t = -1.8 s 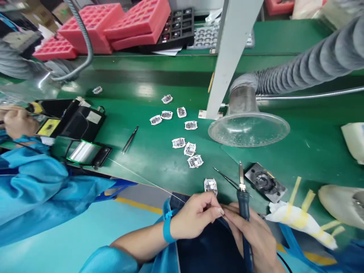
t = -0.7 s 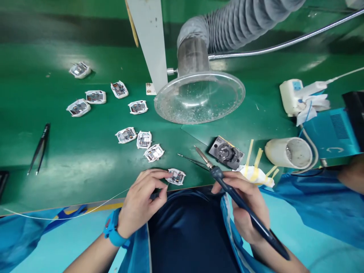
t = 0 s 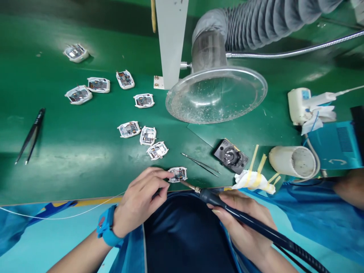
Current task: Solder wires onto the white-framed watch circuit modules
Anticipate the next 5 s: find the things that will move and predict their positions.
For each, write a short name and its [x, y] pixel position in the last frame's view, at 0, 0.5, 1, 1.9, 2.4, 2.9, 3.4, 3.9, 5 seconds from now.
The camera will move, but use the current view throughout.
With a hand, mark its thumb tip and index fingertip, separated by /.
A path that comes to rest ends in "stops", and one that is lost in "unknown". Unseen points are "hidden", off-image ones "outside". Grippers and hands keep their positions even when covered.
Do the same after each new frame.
dark blue soldering iron: [239, 215] [234, 212] [233, 212] [235, 214] [248, 204] [222, 168] [214, 191] [197, 177] [199, 182]
thin solder wire: [77, 215] [80, 211] [83, 210] [86, 210] [84, 212] [48, 240] [74, 220] [54, 230] [92, 204]
fine-tipped dark tweezers: [201, 165] [201, 165] [201, 165] [201, 165] [201, 165] [198, 161] [176, 197] [119, 207] [145, 191]
left hand: [166, 184]/[169, 190] [168, 183]/[173, 189] [168, 184]/[172, 190] [170, 184]/[173, 188] [165, 183]/[166, 188] [152, 184]/[157, 180] [163, 202]/[171, 201] [146, 192]/[153, 191] [171, 182]/[173, 182]
right hand: [217, 205]/[211, 202] [209, 202]/[205, 200] [206, 200]/[203, 200] [208, 203]/[202, 198] [230, 200]/[228, 195] [204, 172]/[204, 176] [192, 200]/[197, 213] [178, 190]/[179, 195] [187, 195]/[183, 199]

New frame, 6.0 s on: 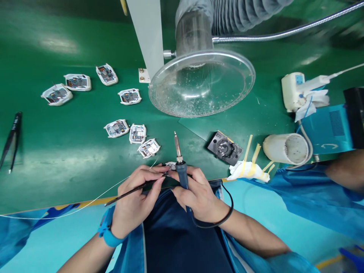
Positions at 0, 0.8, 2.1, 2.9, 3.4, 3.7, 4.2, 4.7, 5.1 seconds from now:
dark blue soldering iron: [183, 176] hidden [225, 201] [190, 184] [190, 182] [190, 182] [190, 178] [240, 203] [230, 206]
thin solder wire: [85, 206] [92, 199] [93, 197] [95, 197] [94, 200] [92, 199] [89, 201] [92, 198] [92, 198]
fine-tipped dark tweezers: [134, 190] [136, 195] [136, 195] [141, 197] [134, 191] [134, 192] [135, 194] [137, 198] [136, 197]

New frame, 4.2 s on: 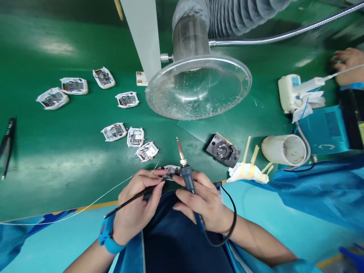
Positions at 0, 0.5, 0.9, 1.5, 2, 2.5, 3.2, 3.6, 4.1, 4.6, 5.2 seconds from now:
dark blue soldering iron: [189, 182] [240, 207] [230, 211] [236, 210] [209, 189] [215, 165] [208, 160] [218, 163] [259, 183] [196, 193] [184, 171]
thin solder wire: [85, 208] [89, 205] [89, 205] [89, 206] [81, 209] [68, 207] [34, 109] [15, 53] [72, 204] [82, 221] [78, 215]
fine-tipped dark tweezers: [133, 199] [136, 205] [136, 204] [137, 204] [133, 203] [187, 160] [184, 157] [192, 154] [198, 159] stops
white-framed watch module: [171, 172] [173, 173] [173, 173] [173, 173] [172, 173] [170, 177] [68, 44] stops
white-framed watch module: [104, 77] [104, 77] [104, 77] [104, 77] [104, 77] [104, 77] [99, 77] [90, 79] [170, 177] [172, 180] [167, 175]
left hand: [161, 183]/[161, 186] [161, 184]/[162, 189] [161, 184]/[161, 188] [162, 183]/[161, 188] [165, 188]/[167, 191] [166, 181]/[167, 168] [108, 73]/[88, 70] [107, 75]/[89, 79] [170, 179]/[168, 169] [169, 209]/[174, 208] [160, 193]/[162, 196]
right hand: [177, 209]/[175, 195] [214, 207]/[215, 194] [199, 200]/[199, 202] [206, 196]/[202, 198] [195, 203]/[188, 203] [204, 173]/[198, 175] [202, 170]/[192, 170] [206, 169]/[204, 171] [241, 184]/[233, 184] [189, 210]/[181, 208] [169, 187]/[169, 181]

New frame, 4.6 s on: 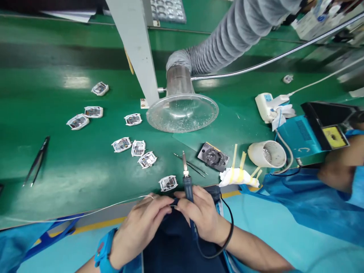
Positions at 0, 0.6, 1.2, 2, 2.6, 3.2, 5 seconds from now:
dark blue soldering iron: [189, 193] [180, 176] [183, 175] [223, 209] [216, 210] [216, 210] hidden
thin solder wire: [97, 212] [92, 210] [87, 210] [96, 201] [97, 202] stops
left hand: [165, 207]/[170, 207] [159, 195]/[160, 198] [158, 189]/[161, 193] [160, 193]/[163, 201] [161, 193]/[163, 200] [163, 192]/[165, 198] [155, 189]/[156, 194]
right hand: [182, 208]/[176, 208] [166, 191]/[167, 185] [176, 187]/[170, 189] [203, 208]/[205, 200] [192, 204]/[192, 202] [194, 204]/[192, 207] unknown

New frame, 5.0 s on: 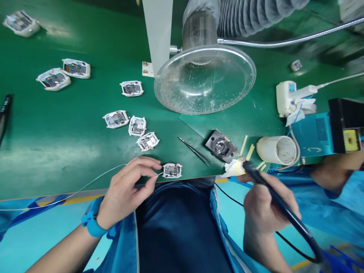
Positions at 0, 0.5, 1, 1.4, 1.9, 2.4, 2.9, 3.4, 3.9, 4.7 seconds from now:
dark blue soldering iron: hidden [244, 173] [217, 150] [188, 179] [181, 160] [185, 169] [185, 170] [184, 173] stops
thin solder wire: [82, 189] [84, 191] [71, 201] [71, 201] [45, 222] [74, 205] [71, 206] [64, 210] [69, 210] [83, 202]
fine-tipped dark tweezers: [195, 151] [195, 151] [191, 152] [134, 190] [111, 185] [131, 182] [133, 180] [131, 179] [127, 182] [132, 182]
left hand: [154, 175]/[156, 180] [153, 176]/[161, 179] [157, 169]/[163, 167] [145, 185]/[152, 190] [138, 175]/[141, 175] [156, 178]/[155, 177] [157, 176]/[158, 175] [154, 175]/[156, 174] [155, 176]/[154, 177] [158, 176]/[158, 177]

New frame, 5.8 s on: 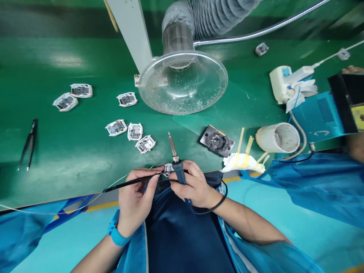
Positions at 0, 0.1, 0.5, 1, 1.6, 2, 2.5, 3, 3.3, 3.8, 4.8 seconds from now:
dark blue soldering iron: [180, 172] [182, 174] [184, 173] [186, 175] [185, 175] [184, 177] [189, 174] [231, 192] [221, 196] [221, 195] [203, 186]
thin solder wire: [91, 202] [90, 202] [83, 206] [92, 200] [93, 193] [95, 191] [97, 187] [100, 184] [99, 184] [99, 184] [99, 187]
fine-tipped dark tweezers: [133, 182] [129, 182] [130, 182] [134, 182] [139, 182] [141, 179] [145, 177] [145, 178] [145, 179] [145, 179] [139, 175]
left hand: [157, 174]/[155, 175] [155, 174]/[154, 175] [155, 175]/[154, 176] [158, 176]/[157, 177] [160, 178]/[161, 177] [161, 176]/[162, 175] [162, 175]/[165, 174] [162, 175]/[166, 174] [163, 175]/[166, 175] [162, 175]/[165, 176] [160, 176]/[162, 174]
right hand: [171, 186]/[170, 190] [173, 186]/[170, 192] [174, 182]/[171, 189] [177, 184]/[174, 189] [176, 186]/[173, 190] [173, 188]/[172, 193] [179, 189]/[175, 190] [208, 195]/[208, 184] [199, 191]/[198, 188] [195, 188]/[192, 189] [193, 195]/[185, 195]

